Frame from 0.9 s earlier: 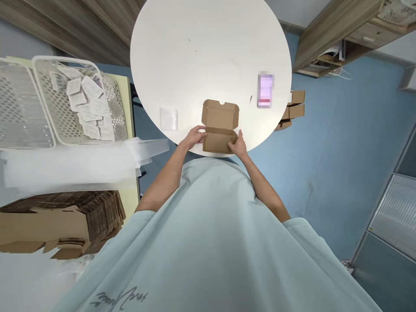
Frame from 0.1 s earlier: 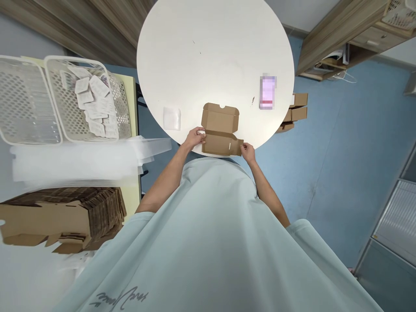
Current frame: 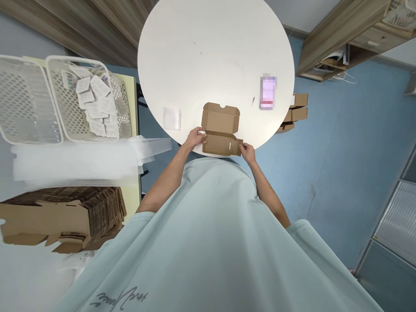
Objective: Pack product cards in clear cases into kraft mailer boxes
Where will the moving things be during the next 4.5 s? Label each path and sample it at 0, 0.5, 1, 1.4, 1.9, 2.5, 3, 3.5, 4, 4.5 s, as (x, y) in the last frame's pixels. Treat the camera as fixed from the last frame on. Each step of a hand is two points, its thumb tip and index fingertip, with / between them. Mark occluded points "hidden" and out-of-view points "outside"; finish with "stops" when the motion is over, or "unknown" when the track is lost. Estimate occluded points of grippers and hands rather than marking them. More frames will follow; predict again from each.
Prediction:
brown kraft mailer box: (220, 135) (220, 136) (218, 127) (219, 127) (217, 126) (218, 126) (217, 126) (217, 131) (219, 134) (221, 135)
white wrapped card case: (172, 119) (172, 119) (172, 119) (172, 118) (189, 128) (218, 137) stops
left hand: (207, 136)/(205, 132) (209, 138)/(207, 136) (191, 127)/(189, 122) (174, 126)/(163, 122) (190, 132)/(183, 128) (212, 136)/(214, 134) (211, 123)/(195, 110) (205, 123)/(202, 115) (206, 135)/(206, 123) (204, 140)/(208, 130)
right hand: (240, 144)/(239, 148) (232, 146)/(232, 148) (232, 137)/(231, 139) (233, 136)/(231, 138) (232, 136)/(231, 138) (231, 135)/(230, 137) (231, 135)/(230, 137) (228, 135)/(230, 138) (231, 135)/(230, 135) (233, 139)/(230, 127)

